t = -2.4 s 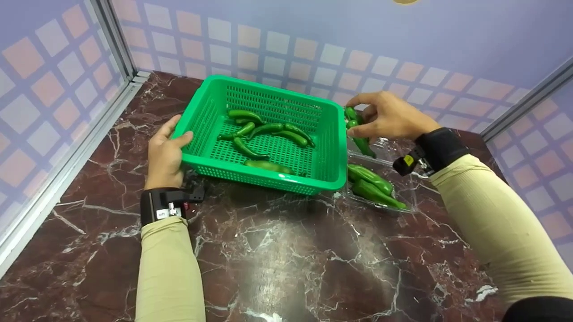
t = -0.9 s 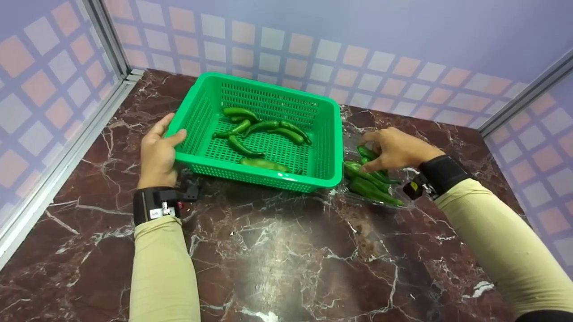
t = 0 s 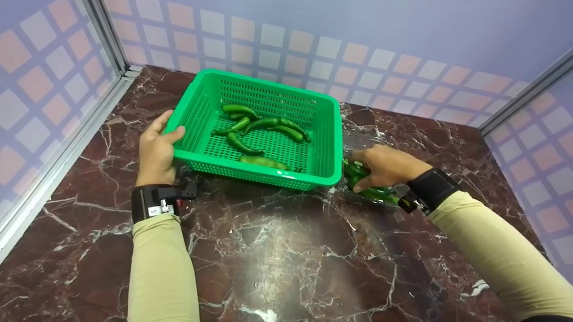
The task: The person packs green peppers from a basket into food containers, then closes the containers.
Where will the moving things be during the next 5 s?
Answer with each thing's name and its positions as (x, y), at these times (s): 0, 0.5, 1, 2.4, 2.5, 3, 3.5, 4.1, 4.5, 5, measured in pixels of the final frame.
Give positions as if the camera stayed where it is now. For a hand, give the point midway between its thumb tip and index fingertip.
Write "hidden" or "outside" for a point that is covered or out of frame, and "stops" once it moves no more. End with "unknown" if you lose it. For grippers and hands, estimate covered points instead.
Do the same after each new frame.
thick green pepper: (358, 173) (358, 179) (357, 182) (356, 188) (356, 189) (356, 189) (356, 189) (368, 186) (368, 186) hidden
right hand: (353, 178) (352, 179) (351, 181) (350, 184) (350, 184) (350, 185) (351, 185) (345, 142) (317, 110) (296, 111)

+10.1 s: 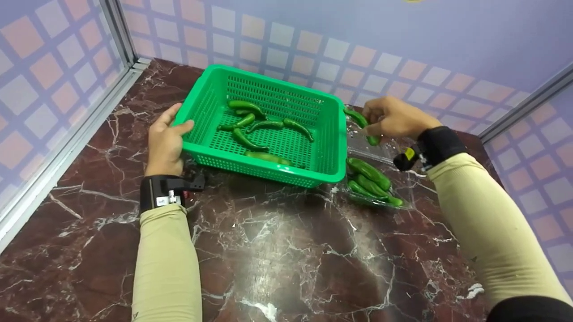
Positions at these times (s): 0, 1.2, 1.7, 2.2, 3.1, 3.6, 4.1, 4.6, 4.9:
curved green pepper: (363, 123) (381, 152) (383, 152) (381, 156) (378, 164) (376, 165) (375, 165) (375, 166) (380, 165)
right hand: (361, 129) (382, 158) (380, 155) (377, 161) (368, 156) (372, 159) (371, 158) (371, 160) (377, 161)

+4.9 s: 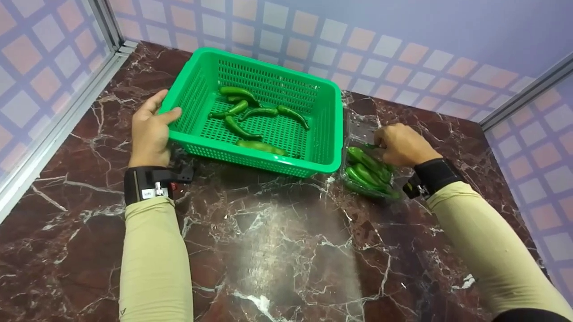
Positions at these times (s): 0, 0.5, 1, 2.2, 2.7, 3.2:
clear plastic clamshell container: (372, 160) (376, 162) (377, 162) (373, 161) (343, 168) (343, 168)
right hand: (374, 150) (379, 148) (378, 148) (375, 143) (344, 105) (267, 108)

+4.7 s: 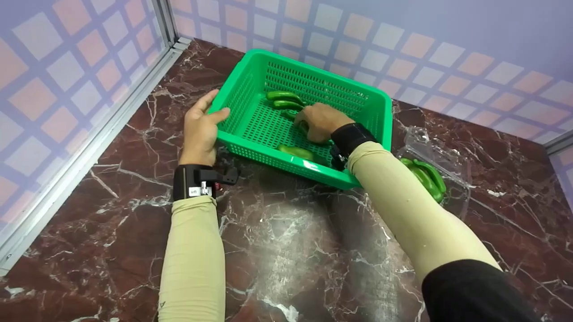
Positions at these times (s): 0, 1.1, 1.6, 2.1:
slim green pepper: (302, 126) (302, 126) (302, 123) (317, 95)
right hand: (299, 124) (295, 129) (293, 126) (306, 97)

